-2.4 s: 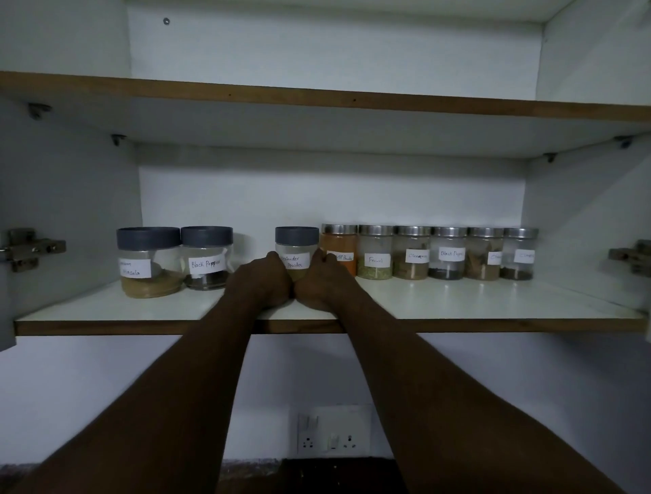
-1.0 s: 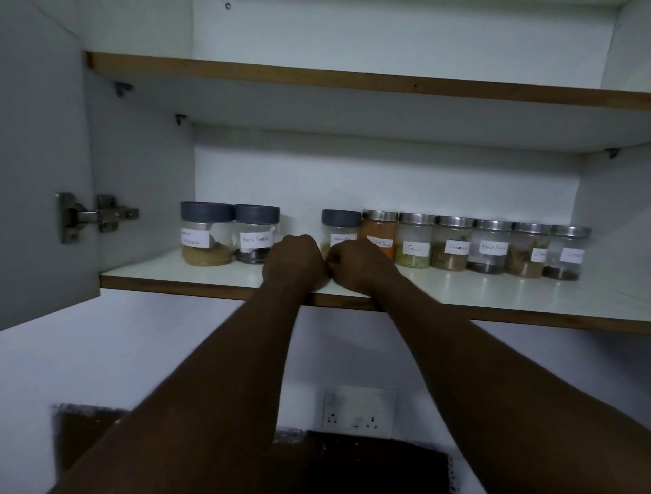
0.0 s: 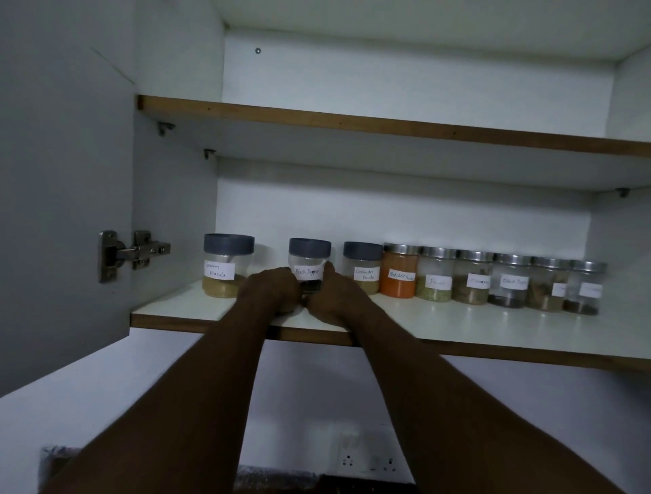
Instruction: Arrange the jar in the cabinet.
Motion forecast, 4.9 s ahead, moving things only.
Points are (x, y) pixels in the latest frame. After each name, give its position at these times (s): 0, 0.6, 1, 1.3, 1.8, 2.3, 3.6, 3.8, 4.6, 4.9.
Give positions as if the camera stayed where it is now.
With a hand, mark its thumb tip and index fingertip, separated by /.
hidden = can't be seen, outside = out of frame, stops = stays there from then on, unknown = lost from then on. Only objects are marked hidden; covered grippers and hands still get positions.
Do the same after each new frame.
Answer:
grey-lidded black pepper jar: (308, 267) (323, 263) stops
grey-lidded garam masala jar: (228, 266) (228, 266) (228, 266) (228, 266) (232, 264) (271, 263) (280, 262) stops
left hand: (298, 294)/(291, 287) (312, 293)/(303, 274) (303, 292)/(296, 287) (290, 296)/(281, 293) (232, 285)/(214, 275) (250, 292)/(251, 275) (258, 287)/(264, 272) (259, 288)/(263, 272) (254, 288)/(247, 284) (252, 301)/(251, 301)
right hand: (299, 299)/(324, 261) (308, 284)/(338, 266) (309, 289)/(339, 268) (302, 293)/(309, 296) (235, 293)/(259, 252) (254, 285)/(293, 254) (265, 280)/(295, 258) (266, 281)/(295, 259) (267, 295)/(277, 292) (272, 309)/(278, 315)

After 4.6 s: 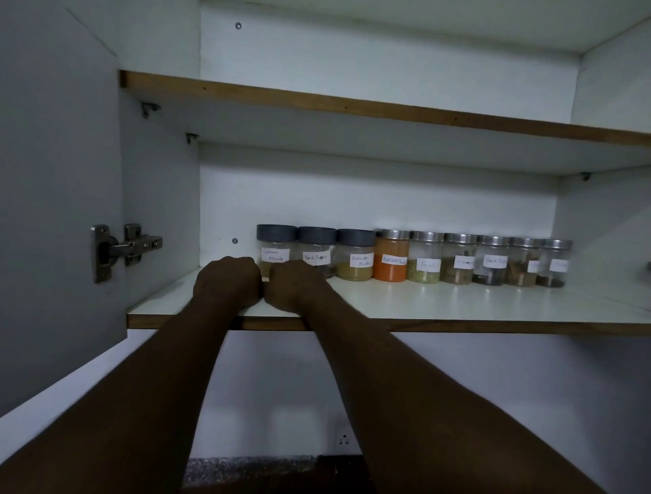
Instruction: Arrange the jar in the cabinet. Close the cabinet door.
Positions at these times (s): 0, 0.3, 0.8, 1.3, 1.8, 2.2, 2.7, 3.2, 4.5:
wood-grain cabinet door with white inside: (59, 188) (59, 188) (59, 188) (59, 188) outside (151, 3) (284, 90) (279, 106) (351, 118)
left hand: (250, 280)/(242, 277) (254, 294)/(251, 294) (283, 373)/(260, 339) unknown
right hand: (265, 287)/(274, 283) (277, 301)/(281, 306) (264, 431)/(277, 353) unknown

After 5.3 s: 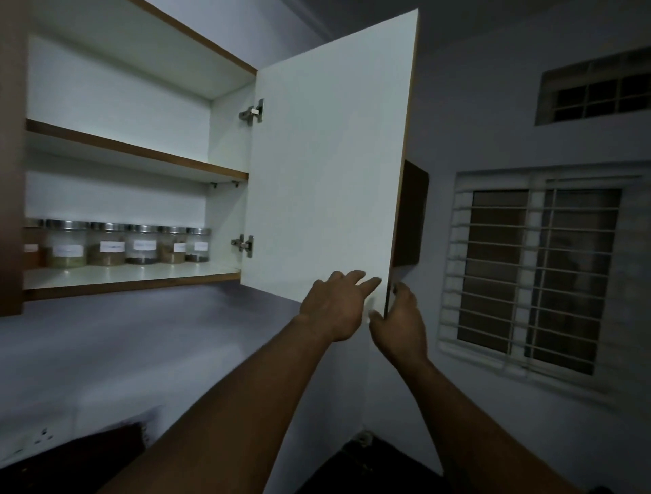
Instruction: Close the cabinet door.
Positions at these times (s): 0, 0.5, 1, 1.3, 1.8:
wood-grain cabinet door with white inside: (323, 173) (306, 165) (186, 151) (165, 153) (178, 179)
left hand: (351, 310)/(376, 271) (362, 276)/(359, 245) (174, 274)/(183, 247) (89, 296)/(81, 245) (42, 323)/(31, 266)
right hand: (369, 311)/(392, 284) (347, 304)/(351, 306) (148, 308)/(186, 265) (58, 302)/(112, 245) (59, 312)/(93, 262)

